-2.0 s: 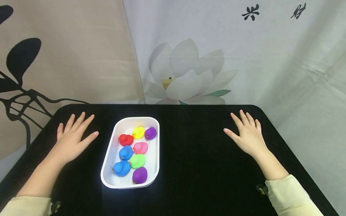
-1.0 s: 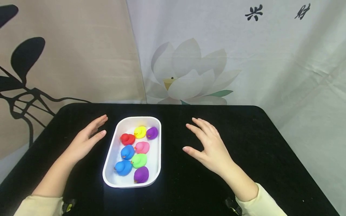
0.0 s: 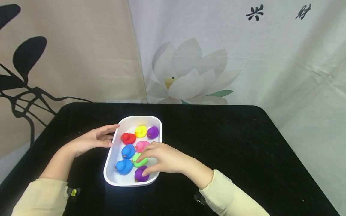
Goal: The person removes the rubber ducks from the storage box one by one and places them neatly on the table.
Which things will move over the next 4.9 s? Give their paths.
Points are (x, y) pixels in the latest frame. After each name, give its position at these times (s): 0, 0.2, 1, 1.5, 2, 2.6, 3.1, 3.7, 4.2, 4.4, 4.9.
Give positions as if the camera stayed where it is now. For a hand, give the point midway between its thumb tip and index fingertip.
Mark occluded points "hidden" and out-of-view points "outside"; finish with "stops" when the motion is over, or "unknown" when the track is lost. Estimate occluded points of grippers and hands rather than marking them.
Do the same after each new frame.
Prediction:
purple rubber duck: (141, 174) (141, 174) (141, 174) (141, 173) (141, 166) (152, 149) (169, 135) (174, 130) (173, 132) (173, 132) (173, 135)
right hand: (137, 168) (135, 171) (136, 176) (135, 175) (136, 167) (149, 148) (166, 135) (171, 130) (170, 131) (170, 132) (170, 134)

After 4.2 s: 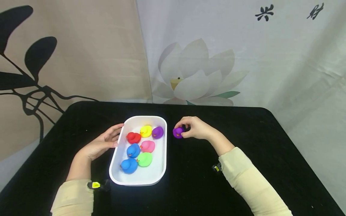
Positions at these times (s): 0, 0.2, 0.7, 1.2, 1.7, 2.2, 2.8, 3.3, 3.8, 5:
green rubber duck: (144, 159) (144, 159) (144, 159) (144, 159) (144, 159) (144, 159) (144, 159) (144, 161) (143, 160) (150, 147)
right hand: (175, 132) (175, 133) (175, 135) (175, 132) (165, 132) (149, 147) (139, 157) (138, 158) (139, 158) (146, 147)

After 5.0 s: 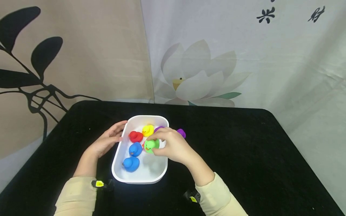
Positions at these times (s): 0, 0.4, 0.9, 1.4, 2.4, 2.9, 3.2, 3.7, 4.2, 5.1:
green rubber duck: (151, 145) (161, 137) (175, 131) (184, 130) (191, 133) stops
right hand: (147, 145) (158, 137) (171, 131) (181, 131) (189, 134) (189, 136) (189, 135) (190, 132) (180, 128) (146, 147)

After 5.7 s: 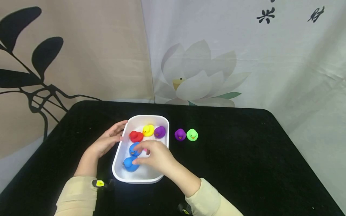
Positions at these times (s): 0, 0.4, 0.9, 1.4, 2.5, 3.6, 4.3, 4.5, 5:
blue rubber duck: (131, 164) (131, 164) (131, 164) (130, 164) (132, 159) (149, 147) (167, 143) (171, 141) (184, 138)
right hand: (130, 155) (127, 159) (127, 160) (125, 162) (126, 158) (145, 148) (164, 143) (169, 141) (183, 137)

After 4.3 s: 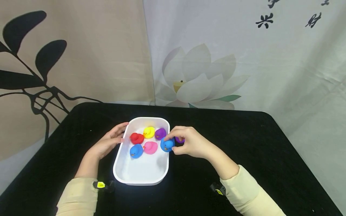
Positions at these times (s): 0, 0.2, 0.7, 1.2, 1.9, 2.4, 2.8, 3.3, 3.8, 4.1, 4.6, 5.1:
blue rubber duck: (168, 144) (172, 143) (185, 139) (196, 136) (204, 136) (205, 137) stops
right hand: (164, 145) (170, 143) (183, 139) (194, 136) (202, 136) (203, 137) (203, 139) (202, 138) (198, 131) (189, 130) (169, 134) (149, 143)

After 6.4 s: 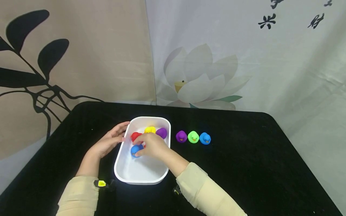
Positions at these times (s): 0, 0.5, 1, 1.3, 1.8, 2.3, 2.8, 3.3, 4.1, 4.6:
blue rubber duck: (136, 151) (136, 151) (136, 150) (137, 147) (143, 144) (157, 141) (174, 139) (190, 134) (210, 132) (216, 134)
right hand: (131, 149) (131, 150) (131, 148) (132, 146) (139, 144) (154, 143) (172, 140) (189, 136) (210, 132) (216, 133)

